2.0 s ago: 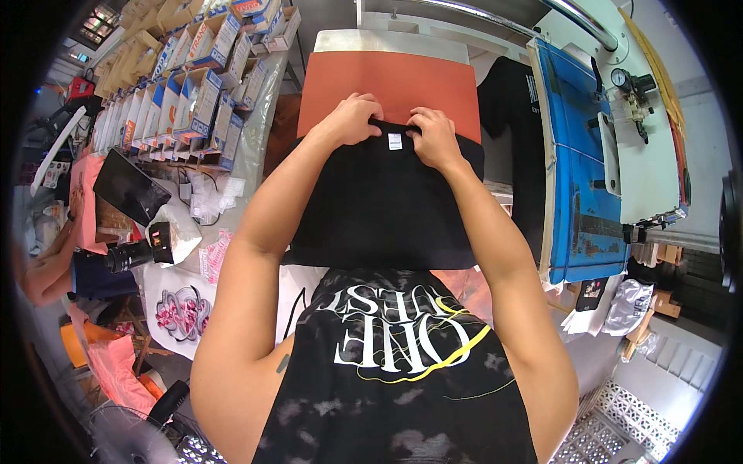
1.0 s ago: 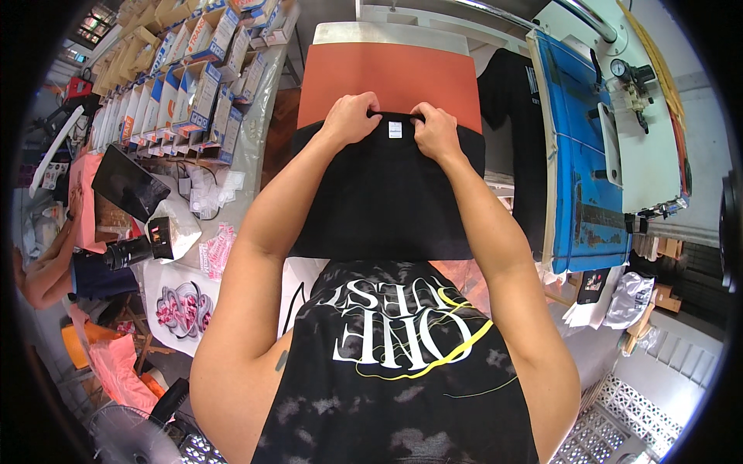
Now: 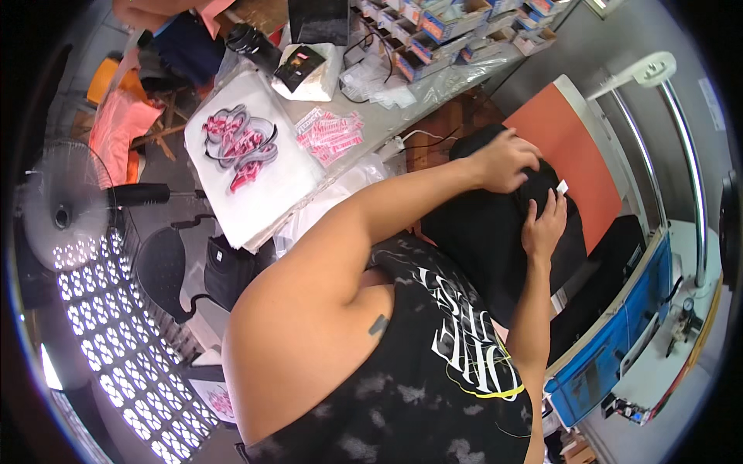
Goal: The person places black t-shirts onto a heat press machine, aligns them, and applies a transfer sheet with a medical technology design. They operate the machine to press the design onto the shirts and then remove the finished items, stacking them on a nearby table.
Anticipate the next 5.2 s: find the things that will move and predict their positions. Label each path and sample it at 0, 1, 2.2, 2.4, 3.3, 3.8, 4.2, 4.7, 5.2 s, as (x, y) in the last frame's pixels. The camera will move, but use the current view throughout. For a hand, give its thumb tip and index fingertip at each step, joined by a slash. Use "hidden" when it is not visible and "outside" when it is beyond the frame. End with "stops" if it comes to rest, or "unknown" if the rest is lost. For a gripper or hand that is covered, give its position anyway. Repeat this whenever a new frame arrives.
plain black t-shirt: (493, 226) (489, 205) (491, 222) stops
blue sliding heat press head: (627, 342) (627, 342) (627, 342) (627, 342) (627, 342) (627, 342) (627, 342) (627, 342) (631, 323)
left hand: (516, 178)/(524, 169) (356, 87)/(355, 81) (516, 195)/(520, 185) (517, 194)/(533, 188) (518, 186)/(533, 185) (518, 187)/(533, 186) (518, 187)/(533, 186) (525, 172)/(537, 172) (374, 149)/(375, 146)
right hand: (532, 198)/(549, 185) (530, 194)/(548, 181) (532, 212)/(539, 213) (533, 212)/(546, 204) (530, 212)/(541, 201) unknown

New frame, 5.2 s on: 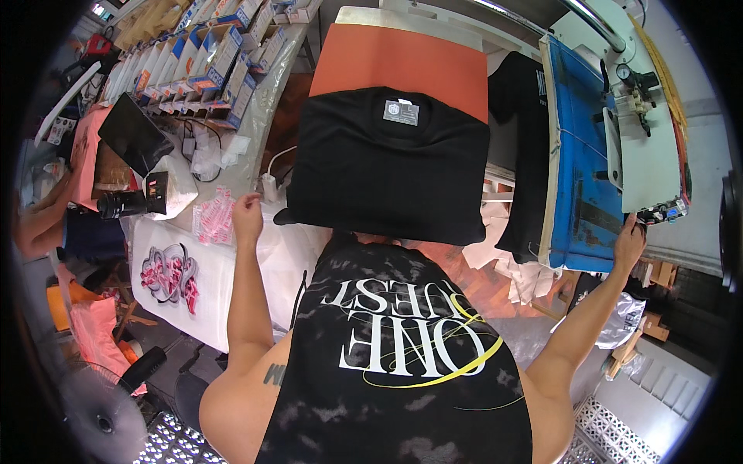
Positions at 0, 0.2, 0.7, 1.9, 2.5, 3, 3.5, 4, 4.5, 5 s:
blue sliding heat press head: (600, 151) (599, 145) (574, 122) (414, 101) stops
black Medical Technology printed t-shirt: (526, 145) (526, 145) (526, 145) (526, 145) (567, 186) (615, 289) outside outside outside outside
left hand: (258, 196)/(258, 193) (281, 207)/(281, 203) (279, 248)/(281, 241) (351, 284)/(352, 280) (494, 239)/(494, 232) (503, 373)/(515, 360) outside outside (512, 425)/(514, 426) (465, 442)/(463, 445)
right hand: (633, 213)/(631, 223) (631, 205)/(629, 215) (609, 188)/(616, 189) (529, 211)/(547, 201) (591, 254)/(589, 249) unknown

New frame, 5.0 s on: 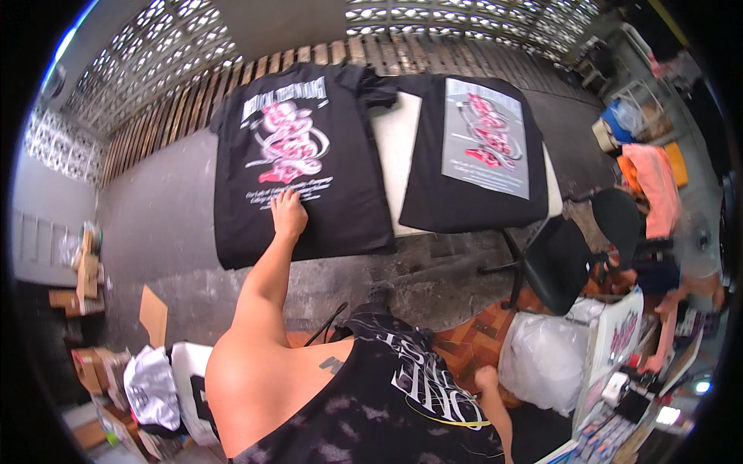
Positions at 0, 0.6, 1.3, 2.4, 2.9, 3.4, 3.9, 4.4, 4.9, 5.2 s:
left hand: (303, 206)/(302, 196) (445, 286)/(442, 280) (470, 354)/(469, 349) unknown
right hand: (478, 372)/(480, 376) (435, 394)/(431, 394) (468, 423)/(467, 421) outside outside outside outside outside outside outside

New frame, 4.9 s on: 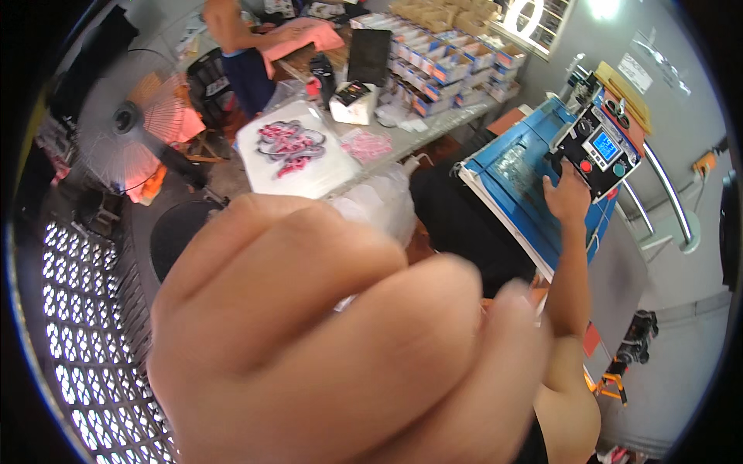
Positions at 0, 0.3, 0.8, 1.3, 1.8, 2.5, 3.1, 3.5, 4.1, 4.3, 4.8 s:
plain black t-shirt: (464, 230) (464, 230) (464, 230) (464, 230) (464, 230) (464, 230) (489, 211) (486, 212) (535, 126) (536, 135) (504, 196)
gray neck label transfer: hidden hidden (523, 161) (523, 161) (523, 161) (523, 161) (523, 161) (523, 164) (577, 82) (578, 90) (552, 138)
blue sliding heat press head: (555, 174) (571, 185) (594, 218) (622, 262) (624, 276) (629, 273) stops
small red silicone pad: hidden hidden hidden hidden (539, 154) (616, 291) stops
left hand: outside (472, 352)/(506, 369) (478, 150)/(477, 151) (510, 149)/(515, 146) (535, 147)/(537, 149) (537, 149)/(536, 150) (510, 145)/(507, 138) (470, 130)/(469, 128) (479, 27)/(482, 25) (498, 43)/(498, 42) (503, 98)/(502, 100)
right hand: (553, 176)/(568, 157) (568, 195)/(581, 184) (594, 224)/(605, 227) (627, 284)/(635, 289) (635, 304)/(641, 308) (639, 306)/(644, 309) (550, 188)/(556, 193) (563, 225)/(566, 228) (667, 204)/(666, 200) (652, 180)/(651, 178) (595, 190)/(594, 193)

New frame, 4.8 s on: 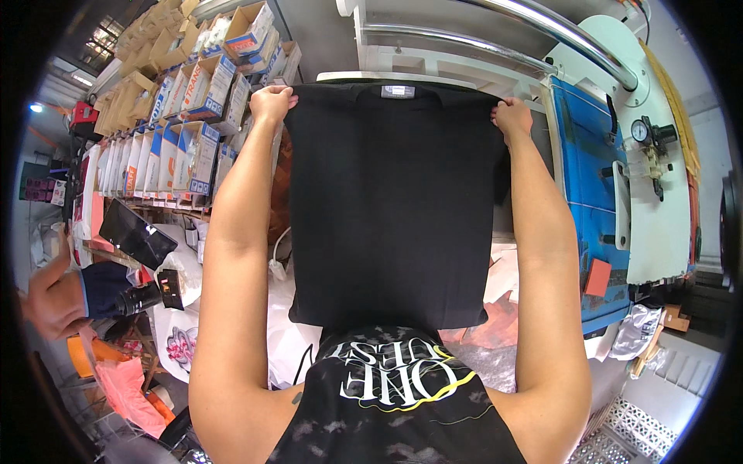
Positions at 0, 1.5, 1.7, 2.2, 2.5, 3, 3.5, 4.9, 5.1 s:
plain black t-shirt: (392, 203) (393, 198) (389, 202) (385, 226) (396, 220) (394, 197) stops
left hand: (290, 90)/(290, 90) (302, 248)/(307, 237) (282, 283)/(289, 282) (276, 292)/(282, 290) (271, 293)/(278, 290) (278, 229)/(279, 227) (389, 111)/(391, 99) (281, 118)/(291, 129) (303, 129)/(319, 138)
right hand: (499, 103)/(498, 102) (484, 254)/(480, 247) (497, 281)/(489, 281) (506, 292)/(497, 292) (503, 294)/(497, 296) (494, 244)/(498, 244) (395, 109)/(402, 100) (491, 136)/(481, 134) (499, 140)/(494, 138)

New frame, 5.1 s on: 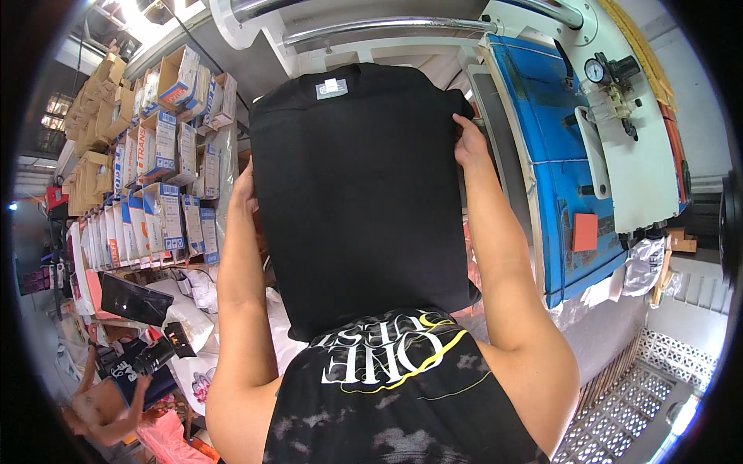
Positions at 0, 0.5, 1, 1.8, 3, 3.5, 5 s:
plain black t-shirt: (360, 200) (363, 195) (360, 198) (356, 199) (367, 220) (358, 214) (351, 217)
left hand: (256, 155)/(274, 159) (248, 156)/(240, 138) (247, 158)/(234, 141) (244, 165)/(230, 149) (267, 307)/(271, 302) (284, 309)/(287, 295) (373, 299)/(374, 289)
right hand: (454, 114)/(449, 112) (460, 107)/(457, 103) (469, 104)/(463, 104) (446, 115)/(454, 118) (487, 264)/(479, 261) (494, 252)/(486, 251) (400, 286)/(401, 278)

